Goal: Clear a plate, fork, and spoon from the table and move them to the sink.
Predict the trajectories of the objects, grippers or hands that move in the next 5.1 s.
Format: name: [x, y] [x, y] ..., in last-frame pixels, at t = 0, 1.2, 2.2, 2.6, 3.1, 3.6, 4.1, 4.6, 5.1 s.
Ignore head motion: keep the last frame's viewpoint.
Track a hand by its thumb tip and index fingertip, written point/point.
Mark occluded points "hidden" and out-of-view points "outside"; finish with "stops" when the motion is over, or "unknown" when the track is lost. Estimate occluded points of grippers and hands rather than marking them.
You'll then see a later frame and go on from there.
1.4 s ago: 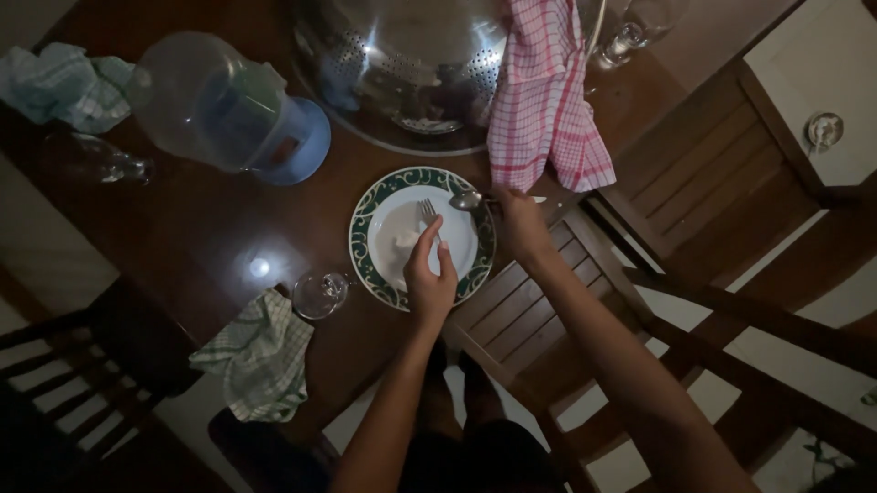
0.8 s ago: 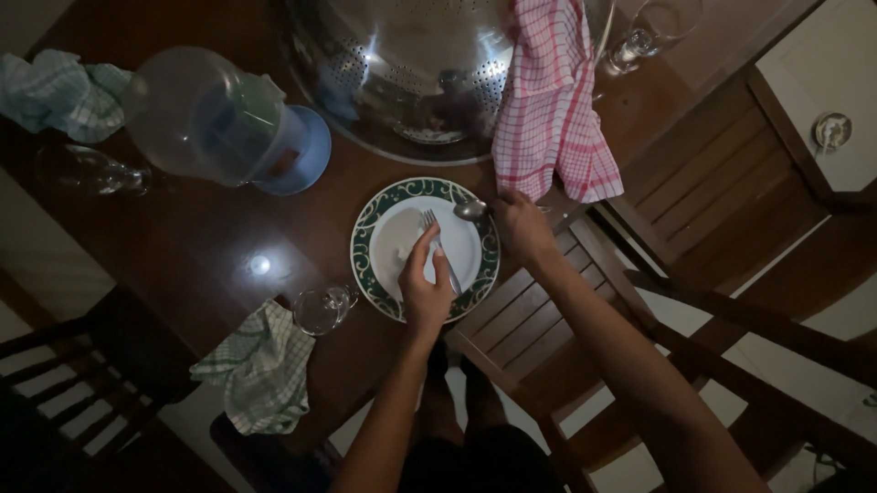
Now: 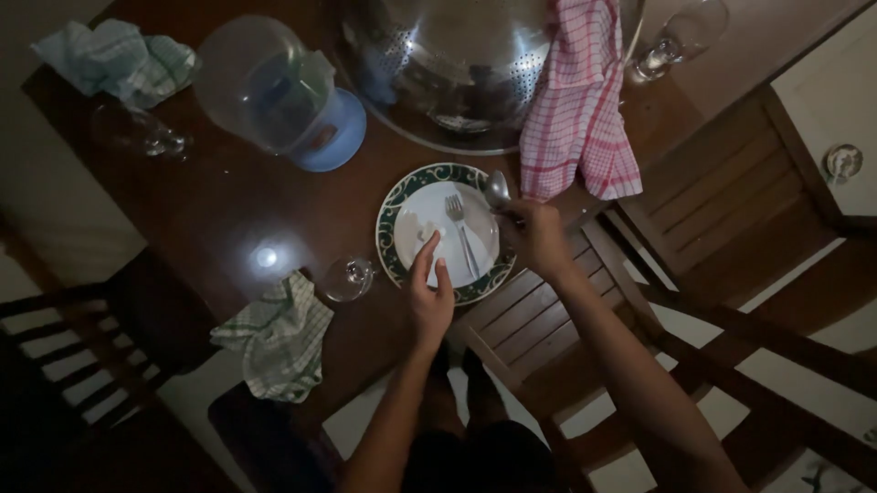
white plate with green patterned rim: [447, 234] [447, 234] [447, 234] [462, 220] [465, 235] [475, 263] [570, 345] outside hidden
metal fork: [463, 236] [463, 236] [463, 236] [477, 214] [486, 237] [520, 311] hidden hidden hidden
metal spoon: [506, 207] [488, 222] [485, 214] [494, 220] [495, 233] [501, 252] [556, 296] [748, 391] outside
crumpled white tissue: [426, 231] [426, 231] [426, 231] [448, 218] [452, 233] [462, 262] [564, 351] hidden hidden
left hand: [441, 260]/[437, 236] [444, 260]/[438, 235] [419, 284]/[399, 275] [420, 277]/[409, 268] [420, 280]/[416, 270] [421, 297]/[414, 285] [452, 329]/[450, 313] [578, 387]/[572, 356] [684, 470]/[670, 421]
right hand: [500, 221]/[492, 205] [488, 223]/[489, 212] [528, 215]/[528, 209] [525, 220]/[521, 218] [522, 234]/[518, 227] [530, 255]/[524, 249] [588, 307]/[583, 290] [811, 434]/[795, 380] outside

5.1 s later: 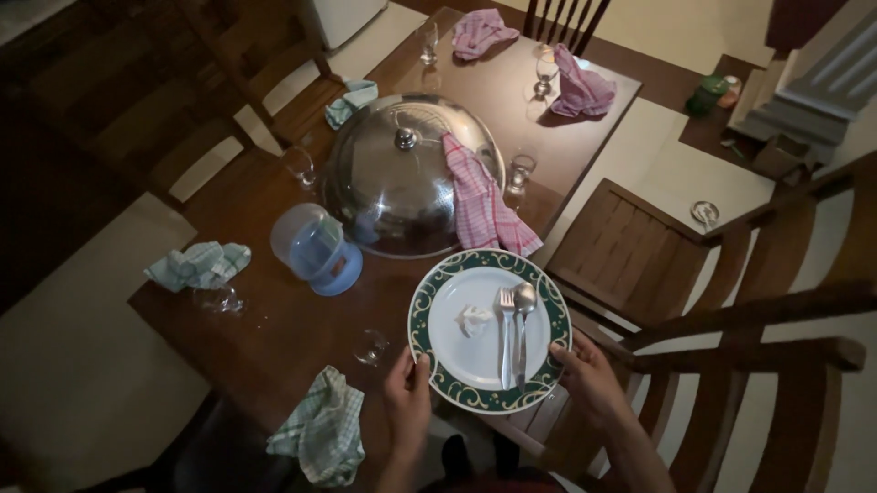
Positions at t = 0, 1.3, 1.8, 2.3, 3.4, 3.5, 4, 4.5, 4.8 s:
white plate with green patterned rim: [489, 330] [676, 313] [819, 402] outside outside outside outside outside outside
metal fork: [506, 337] [704, 327] [862, 430] outside outside outside outside outside outside
metal spoon: [522, 334] [670, 344] [765, 433] outside outside outside outside outside outside
crumpled white tissue: [473, 320] [653, 294] [790, 374] outside outside outside outside outside outside
left hand: [424, 355]/[423, 342] [548, 301]/[552, 286] [635, 340]/[641, 324] [724, 390]/[732, 375] outside outside outside outside outside
right hand: [554, 345]/[548, 326] [701, 382]/[697, 362] [799, 486]/[798, 457] outside outside outside outside outside outside

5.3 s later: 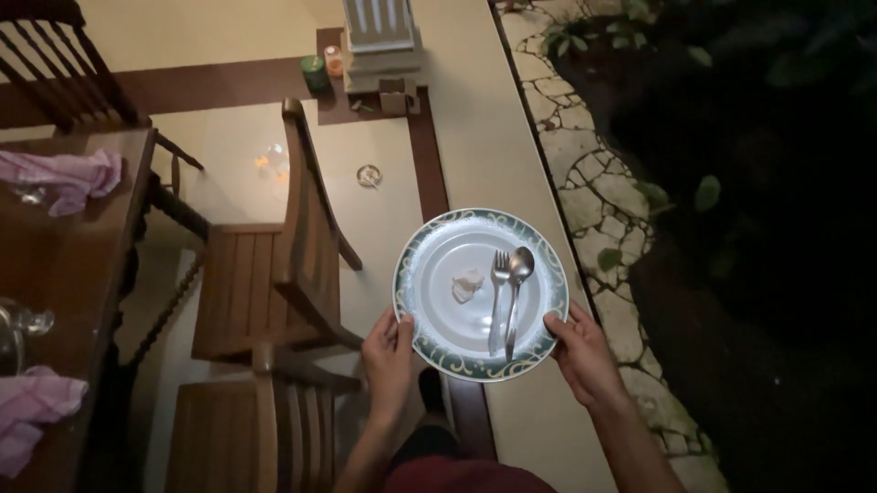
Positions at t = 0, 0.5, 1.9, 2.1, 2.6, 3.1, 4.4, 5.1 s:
white plate with green patterned rim: [481, 294] [449, 192] outside outside outside outside outside outside
metal fork: [496, 301] [462, 197] outside outside outside outside outside outside
metal spoon: [515, 301] [477, 195] outside outside outside outside outside outside
crumpled white tissue: [466, 285] [434, 183] outside outside outside outside outside outside
left hand: [408, 316]/[405, 299] [381, 205]/[382, 199] [283, 10]/[281, 13] outside outside outside outside outside
right hand: [550, 314]/[544, 291] [506, 205]/[505, 192] outside outside outside outside outside outside

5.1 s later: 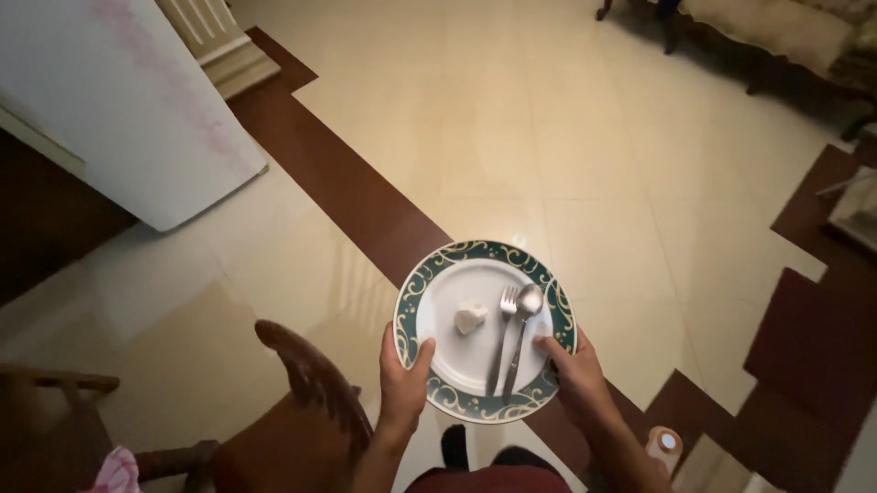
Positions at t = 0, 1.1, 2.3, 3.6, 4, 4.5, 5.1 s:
white plate with green patterned rim: [485, 331] [343, 133] [120, 30] outside outside outside outside
metal fork: [500, 340] [355, 135] [134, 28] outside outside outside outside
metal spoon: [519, 340] [368, 129] [144, 20] outside outside outside outside
crumpled white tissue: [470, 319] [328, 126] [104, 27] outside outside outside outside
left hand: [432, 339]/[421, 322] [296, 140]/[284, 135] [84, 50]/[70, 51] outside outside outside outside
right hand: [541, 339]/[540, 325] [389, 126]/[391, 125] [154, 11]/[154, 12] outside outside outside outside

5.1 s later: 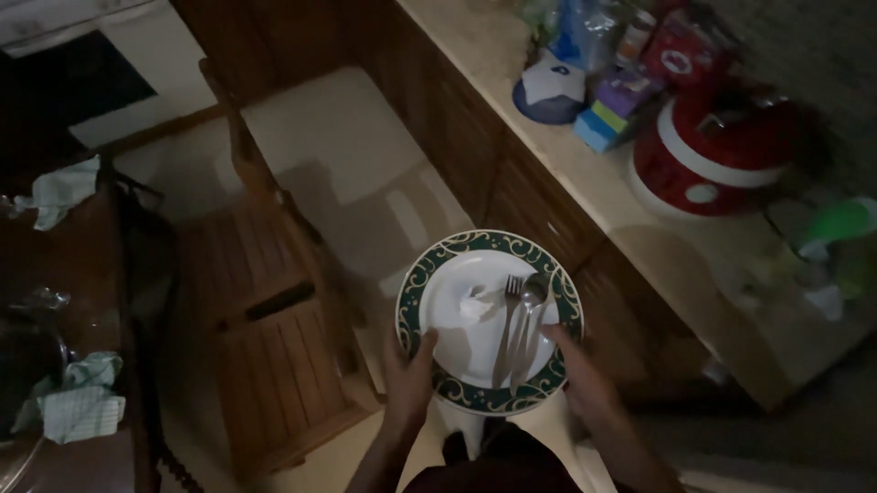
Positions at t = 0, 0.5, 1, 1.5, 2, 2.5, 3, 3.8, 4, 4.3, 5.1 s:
white plate with green patterned rim: [489, 323] [479, 216] [455, 129] [445, 67] [439, 34] outside outside outside outside outside outside
metal fork: [506, 330] [496, 220] [468, 131] [458, 68] [450, 35] outside outside outside outside outside outside
metal spoon: [525, 330] [511, 218] [481, 126] [470, 64] [461, 32] outside outside outside outside outside outside
crumpled white tissue: [477, 304] [466, 205] [441, 122] [435, 59] [428, 28] outside outside outside outside outside outside
left hand: [432, 331]/[418, 307] [430, 216]/[411, 214] [416, 127]/[402, 127] [409, 55]/[388, 56] [408, 23]/[388, 35] outside outside outside outside outside outside
right hand: [547, 332]/[531, 329] [529, 220]/[519, 230] [497, 129]/[490, 137] [484, 70]/[479, 83] [472, 33]/[469, 51] outside/[465, 8] outside outside outside outside outside

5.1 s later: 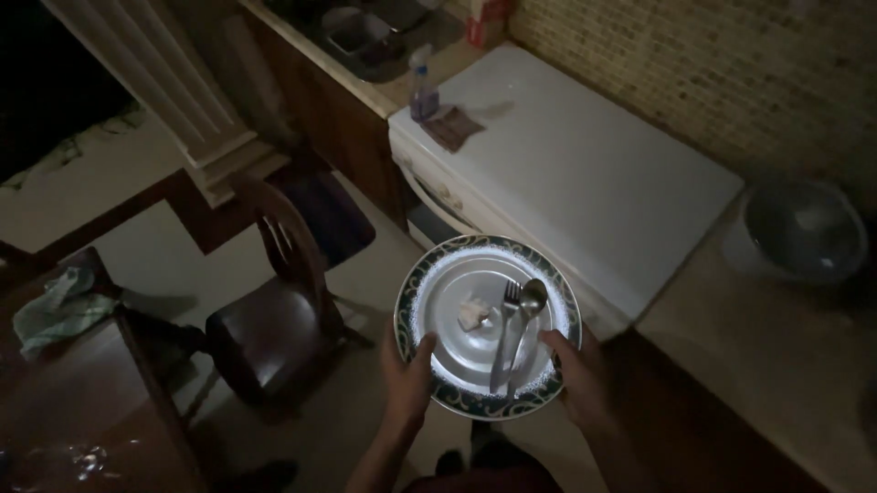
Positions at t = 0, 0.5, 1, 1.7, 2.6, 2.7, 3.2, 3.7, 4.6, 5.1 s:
white plate with green patterned rim: [488, 326] [453, 234] [394, 158] [358, 102] [344, 65] [344, 69] [333, 59] [342, 63] [331, 54] [335, 69]
metal fork: [503, 336] [469, 236] [408, 158] [370, 103] [353, 67] [354, 71] [341, 62] [348, 67] [334, 59] [336, 75]
metal spoon: [522, 336] [484, 232] [420, 154] [382, 98] [364, 64] [365, 68] [350, 62] [357, 69] [341, 62] [341, 80]
crumpled white tissue: [473, 314] [439, 227] [381, 151] [347, 97] [333, 61] [335, 64] [326, 53] [337, 56] [331, 46] [336, 62]
left hand: [431, 334]/[413, 315] [407, 250]/[386, 246] [353, 169]/[340, 169] [318, 107]/[299, 115] [305, 63]/[298, 65] [303, 62]/[298, 65] [296, 50]/[295, 53] [305, 51]/[300, 54] [303, 41]/[308, 38] [313, 56]/[320, 57]
right hand: [545, 334]/[546, 318] [500, 222]/[496, 216] [433, 144]/[431, 142] [394, 97]/[395, 101] [376, 65]/[380, 71] [380, 73]/[379, 84] [363, 64]/[374, 68] [366, 67]/[373, 77] [347, 60]/[360, 71] [346, 70]/[360, 84]

